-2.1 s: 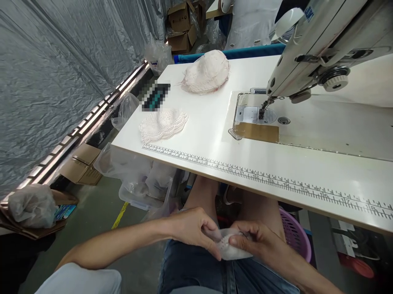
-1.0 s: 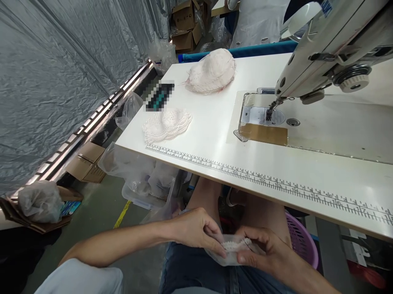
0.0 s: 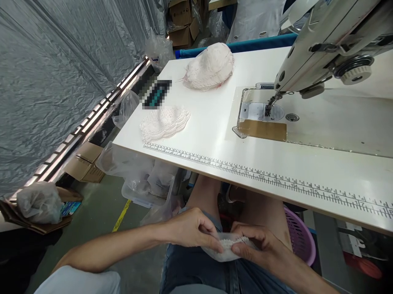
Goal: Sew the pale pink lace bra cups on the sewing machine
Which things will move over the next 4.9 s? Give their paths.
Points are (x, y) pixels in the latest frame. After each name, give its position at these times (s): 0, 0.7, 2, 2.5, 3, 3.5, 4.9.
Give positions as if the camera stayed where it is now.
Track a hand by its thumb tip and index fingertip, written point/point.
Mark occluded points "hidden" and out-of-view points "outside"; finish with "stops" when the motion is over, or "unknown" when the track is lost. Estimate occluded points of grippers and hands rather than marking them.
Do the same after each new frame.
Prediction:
left hand: (225, 253)/(221, 250) (222, 251)/(223, 248) (230, 253)/(224, 249) (226, 253)/(224, 247) (226, 252)/(225, 245) (228, 252)/(226, 242) (225, 253)/(225, 248)
right hand: (230, 246)/(231, 254) (236, 247)/(233, 249) (229, 249)/(235, 253) (227, 249)/(234, 259) (228, 244)/(235, 251) (230, 244)/(238, 247) (235, 244)/(239, 250)

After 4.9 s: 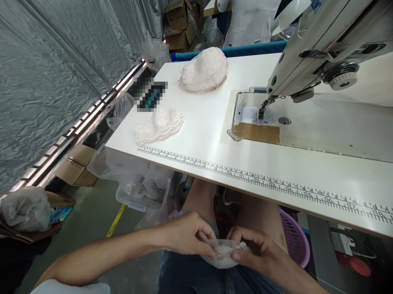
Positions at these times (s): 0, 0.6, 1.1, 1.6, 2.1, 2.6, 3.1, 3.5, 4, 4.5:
pale pink lace bra cup: (225, 253) (227, 254) (228, 256) (228, 254) (226, 250) (230, 253) (229, 254) (226, 250) (234, 239) (244, 247)
left hand: (220, 261)/(220, 254) (217, 252)/(222, 252) (211, 257)/(220, 257) (224, 262)/(225, 253) (220, 252)/(224, 251) (222, 260)/(224, 252) (228, 260)/(225, 252) (226, 244)/(224, 246) (224, 240)/(225, 240) (241, 284)/(238, 276)
right hand: (230, 251)/(234, 256) (239, 246)/(243, 252) (241, 243)/(242, 250) (238, 243)/(239, 251) (231, 252)/(233, 253) (235, 252)/(236, 257) (240, 253)/(238, 254) (238, 243)/(239, 240) (243, 238)/(249, 246) (258, 242)/(262, 251)

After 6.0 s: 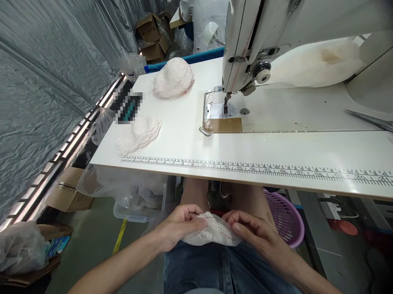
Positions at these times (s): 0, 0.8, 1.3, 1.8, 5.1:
pale pink lace bra cup: (212, 230) (211, 228) (214, 232) (252, 189) (229, 145)
left hand: (211, 222)/(206, 221) (215, 226)/(207, 220) (221, 222)/(204, 214) (261, 197)/(240, 185) (211, 154)/(224, 154)
right hand: (231, 221)/(229, 232) (226, 232)/(229, 234) (244, 224)/(245, 231) (290, 175)/(287, 129) unknown

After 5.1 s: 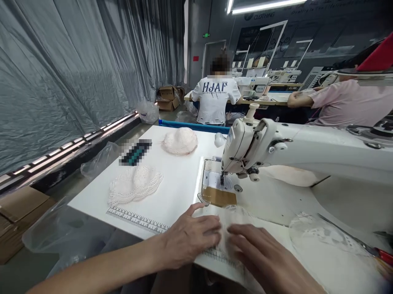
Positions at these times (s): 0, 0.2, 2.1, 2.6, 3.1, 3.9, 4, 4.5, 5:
pale pink lace bra cup: (226, 229) (228, 213) (234, 186) (234, 188) (235, 186) (233, 182) (232, 182) (233, 180) (228, 211)
left hand: (207, 234)/(221, 238) (206, 205)/(220, 211) (220, 190)/(229, 190) (221, 191)/(226, 193) (219, 192)/(228, 190) (221, 188)/(228, 185) (221, 189)/(228, 185) (213, 183)/(223, 180) (223, 223)/(224, 196)

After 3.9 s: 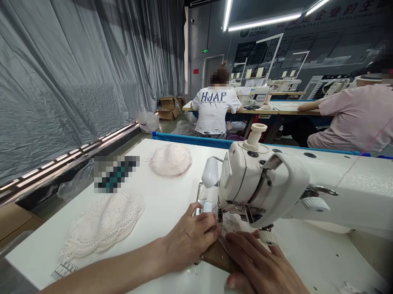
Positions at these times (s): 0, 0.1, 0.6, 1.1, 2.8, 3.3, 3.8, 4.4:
pale pink lace bra cup: (231, 226) (230, 226) (232, 222) outside hidden hidden hidden hidden
left hand: (214, 235)/(225, 229) (214, 235)/(224, 229) (205, 224)/(219, 220) outside/(217, 258) unknown
right hand: (229, 273)/(223, 239) (229, 273)/(223, 242) (229, 250)/(227, 232) outside outside outside unknown

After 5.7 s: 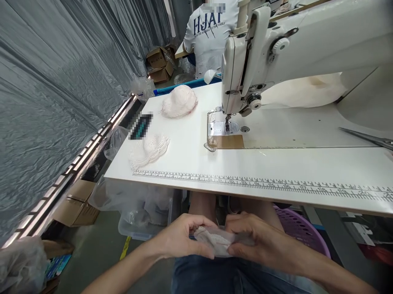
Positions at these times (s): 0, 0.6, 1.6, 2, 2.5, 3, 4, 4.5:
pale pink lace bra cup: (216, 242) (215, 244) (209, 245) (211, 251) (208, 252) (206, 247) (210, 246) (210, 247)
sheer white mesh cup lining: (223, 243) (221, 245) (214, 246) (218, 262) (215, 257) (211, 250) (215, 243) (215, 244)
left hand: (220, 257)/(221, 236) (216, 251)/(209, 246) (210, 255)/(211, 248) (208, 250)/(202, 246) (205, 254)/(198, 249) (206, 257)/(203, 254) (208, 252)/(207, 242) (207, 257)/(210, 247)
right hand: (227, 247)/(233, 252) (235, 250)/(228, 249) (228, 248)/(223, 235) (227, 260)/(234, 265) (229, 247)/(243, 256) (232, 252)/(212, 223) (217, 254)/(229, 256) (217, 250)/(228, 257)

